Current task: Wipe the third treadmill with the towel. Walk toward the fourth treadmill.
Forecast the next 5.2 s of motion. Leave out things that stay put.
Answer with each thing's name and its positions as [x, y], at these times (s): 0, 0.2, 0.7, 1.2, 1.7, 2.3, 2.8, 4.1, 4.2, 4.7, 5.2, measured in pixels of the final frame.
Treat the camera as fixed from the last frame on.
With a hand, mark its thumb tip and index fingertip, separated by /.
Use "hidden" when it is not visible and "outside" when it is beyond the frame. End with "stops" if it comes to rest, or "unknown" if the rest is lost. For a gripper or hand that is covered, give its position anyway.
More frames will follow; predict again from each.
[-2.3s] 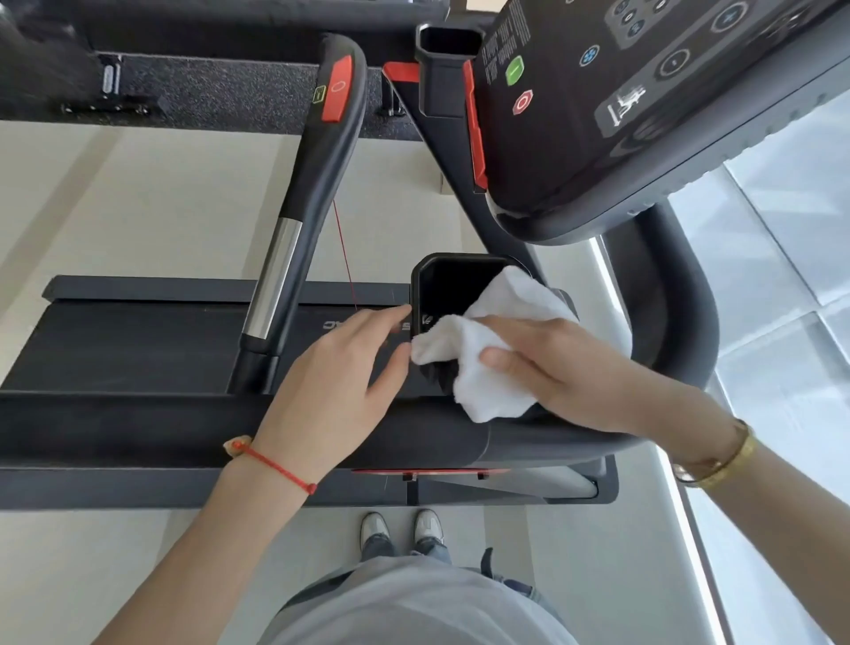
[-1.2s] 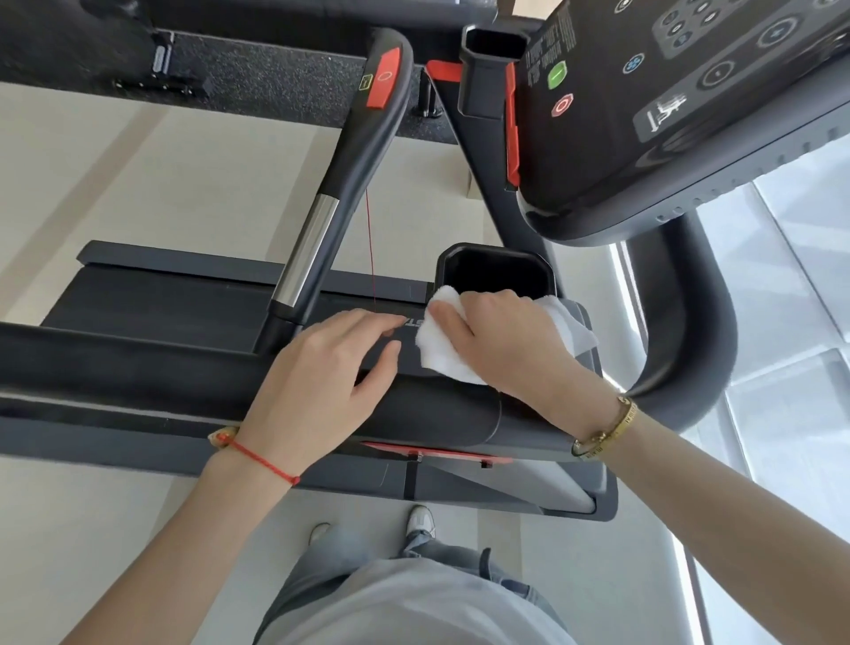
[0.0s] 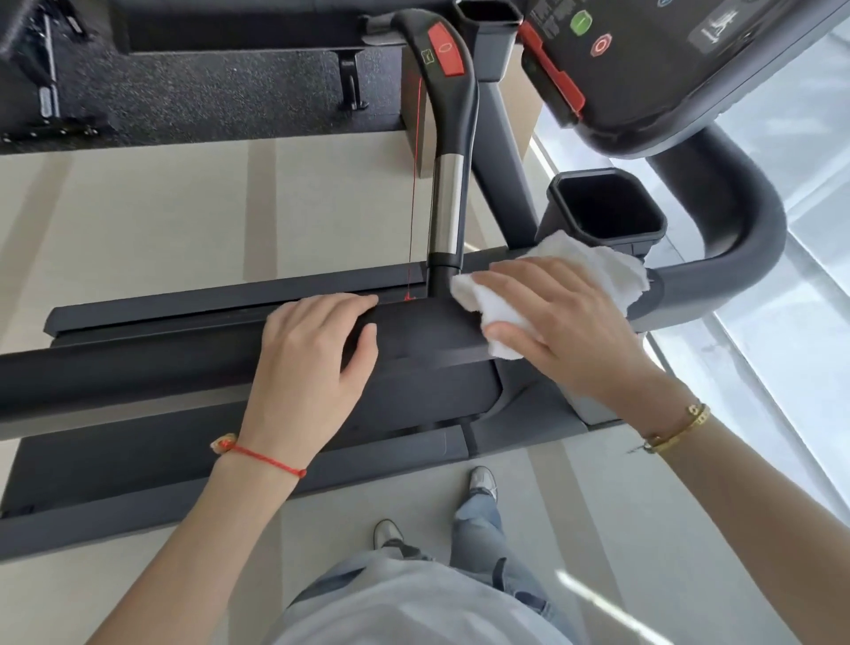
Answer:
white towel: [551, 286] [555, 295] [459, 308] [351, 487] outside outside outside outside outside outside outside
left hand: [366, 328]/[371, 307] [358, 332]/[362, 307] [304, 388]/[304, 350] [214, 630]/[200, 589] outside outside outside outside outside outside outside
right hand: [489, 317]/[484, 276] [478, 310]/[476, 278] [395, 345]/[384, 306] [308, 521]/[285, 467] outside outside outside outside outside outside outside

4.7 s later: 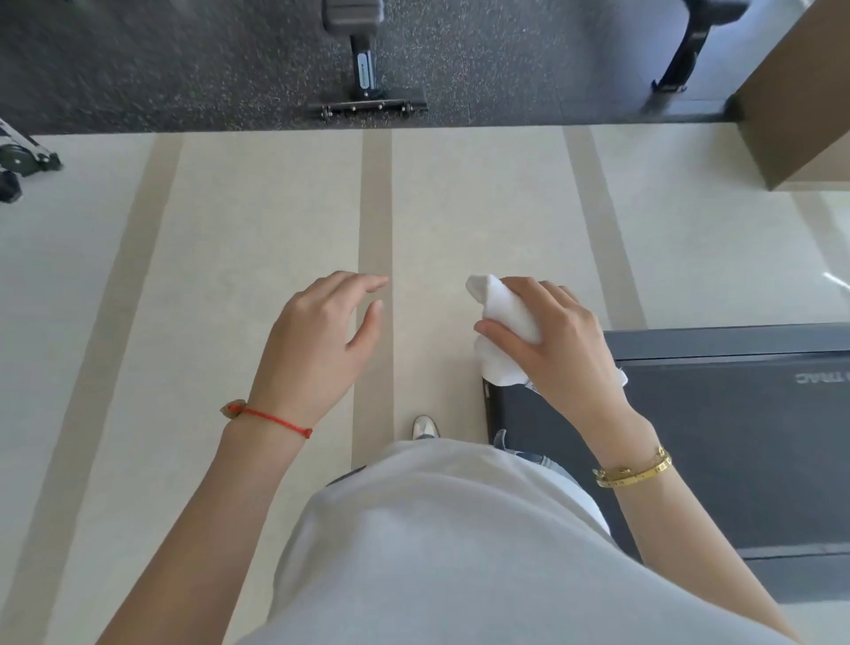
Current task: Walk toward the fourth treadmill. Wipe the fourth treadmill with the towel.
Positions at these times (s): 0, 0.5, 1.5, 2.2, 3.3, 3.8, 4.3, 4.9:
white towel: [511, 324] [533, 163] [655, 29] outside outside outside outside outside
left hand: [369, 303]/[378, 286] [432, 114]/[443, 109] outside outside outside outside outside outside
right hand: [484, 321]/[495, 295] [510, 155]/[526, 144] [646, 12]/[665, 21] outside outside outside outside outside

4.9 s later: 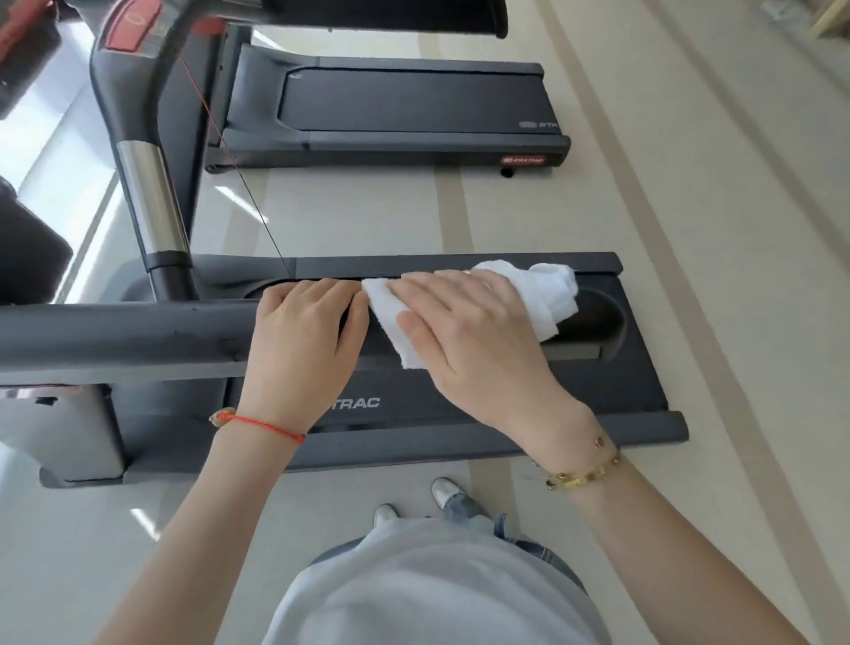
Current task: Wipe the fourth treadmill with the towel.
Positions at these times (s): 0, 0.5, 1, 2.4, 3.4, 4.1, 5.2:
white towel: [471, 306] [478, 318] [504, 324] [582, 316] [375, 310] [218, 321] [219, 317]
left hand: [349, 293]/[357, 316] [347, 296]/[359, 313] [387, 296]/[399, 294] [451, 294]/[449, 293] [149, 302]/[166, 286] [46, 298]/[85, 302] [42, 297]/[81, 301]
right hand: [414, 306]/[402, 287] [409, 314]/[409, 283] [437, 315]/[441, 291] [524, 306]/[520, 285] [290, 299]/[317, 291] [120, 324]/[149, 281] [125, 287]/[188, 307]

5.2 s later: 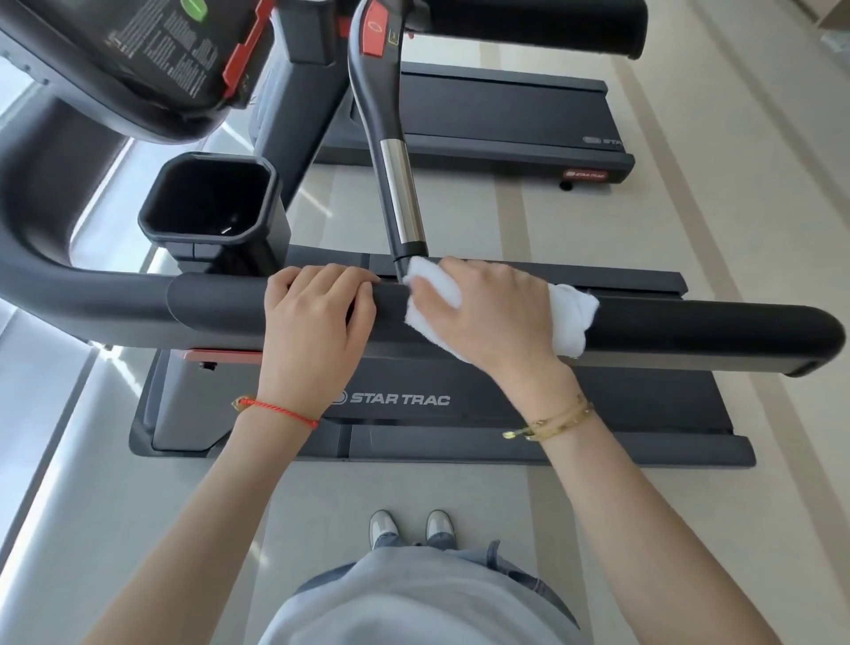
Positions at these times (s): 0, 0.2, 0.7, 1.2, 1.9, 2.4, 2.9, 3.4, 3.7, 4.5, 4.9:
white towel: [494, 310] [478, 311] [473, 311] [490, 315] [653, 322] [810, 329] outside [823, 341] [840, 332] [768, 330] [657, 324]
left hand: [353, 279]/[366, 285] [351, 280]/[365, 288] [351, 279]/[364, 287] [355, 283]/[368, 286] [559, 292]/[554, 303] [709, 302]/[687, 313] [756, 313]/[716, 313] [753, 313]/[713, 313] [755, 312]/[710, 313] [648, 306]/[624, 302] [546, 297]/[535, 299]
right hand: [422, 276]/[453, 298] [405, 312]/[419, 282] [401, 294]/[418, 283] [409, 311]/[436, 279] [604, 306]/[605, 298] [785, 312]/[755, 301] [833, 320]/[814, 310] [808, 340]/[788, 305] [830, 303]/[800, 302] [711, 347]/[699, 292] [595, 334]/[588, 283]

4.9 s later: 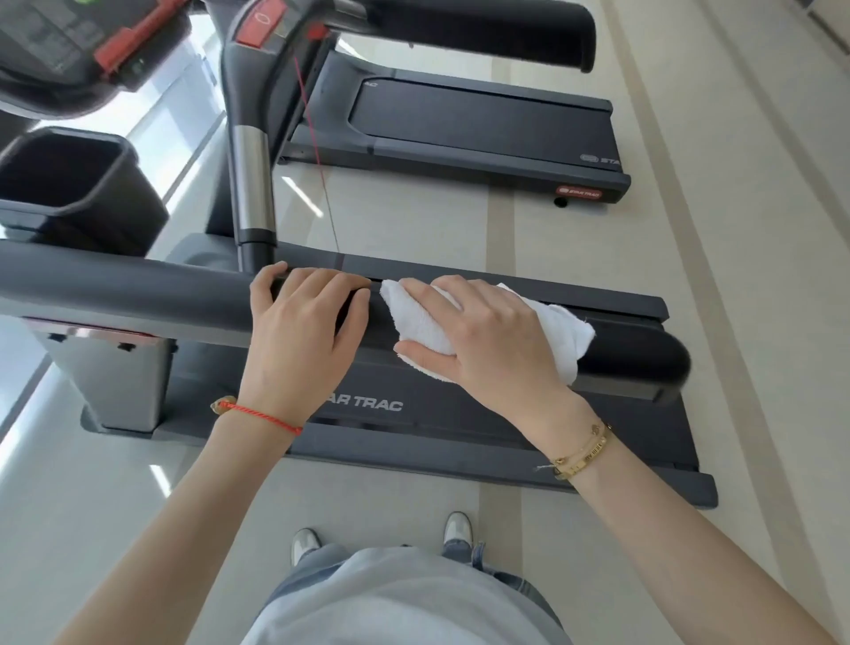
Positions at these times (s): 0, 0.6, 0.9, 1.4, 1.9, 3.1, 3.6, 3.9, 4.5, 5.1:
white towel: [478, 328] [261, 297] [154, 280] [142, 283] [99, 268] [88, 155] [97, 155] [88, 158] [118, 174] [128, 193]
left hand: [352, 289]/[359, 292] [126, 259]/[152, 257] [23, 246]/[52, 243] outside/[22, 235] outside [6, 158]/[14, 139] outside/[13, 129] [3, 154]/[13, 133] outside/[6, 107] [12, 156]/[20, 105]
right hand: [404, 332]/[417, 281] [175, 295]/[210, 248] [49, 279]/[98, 228] [57, 281]/[104, 236] outside/[64, 240] [56, 144]/[69, 105] [69, 137]/[54, 108] [53, 131]/[39, 109] [84, 137]/[96, 124] [98, 151]/[138, 131]

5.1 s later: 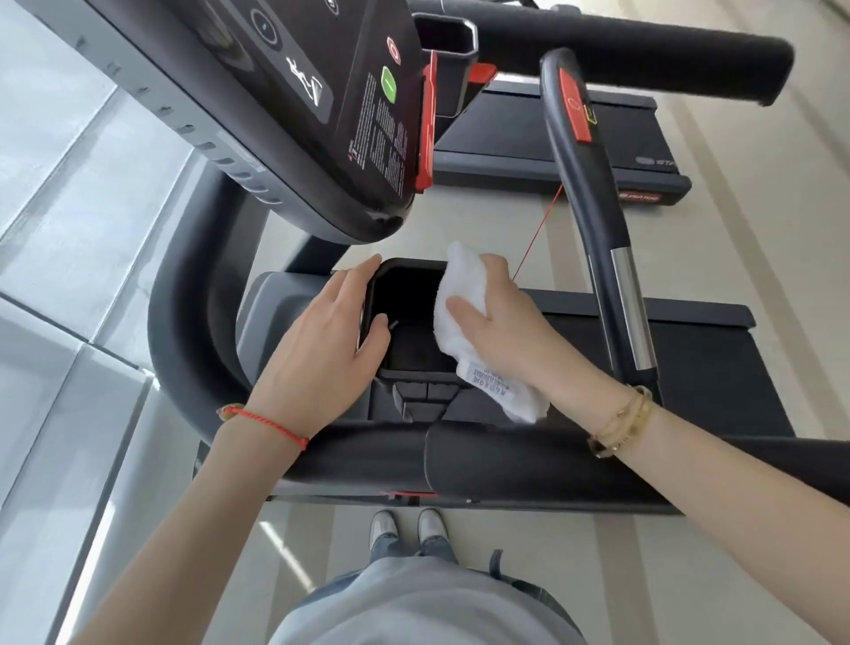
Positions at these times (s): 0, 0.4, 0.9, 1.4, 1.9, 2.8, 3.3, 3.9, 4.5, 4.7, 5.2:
white towel: [475, 332] [479, 345] [426, 298] [443, 299] [467, 311] [476, 333] [476, 341] [426, 302] [471, 316] [481, 350] [442, 372]
left hand: [382, 314]/[378, 251] [381, 313]/[375, 251] [380, 312]/[364, 273] [379, 314]/[369, 272] [379, 313]/[372, 276] [380, 313]/[373, 276] [381, 312]/[374, 280] [381, 316]/[369, 280] [380, 313]/[374, 282] [379, 311]/[372, 283] [351, 307]/[362, 276]
right hand: [453, 291]/[468, 257] [453, 312]/[482, 277] [385, 283]/[383, 263] [407, 277]/[402, 257] [436, 283]/[421, 255] [454, 288]/[468, 269] [456, 301]/[478, 278] [391, 278]/[402, 258] [439, 274]/[453, 269] [456, 307]/[480, 300] [413, 392]/[420, 382]

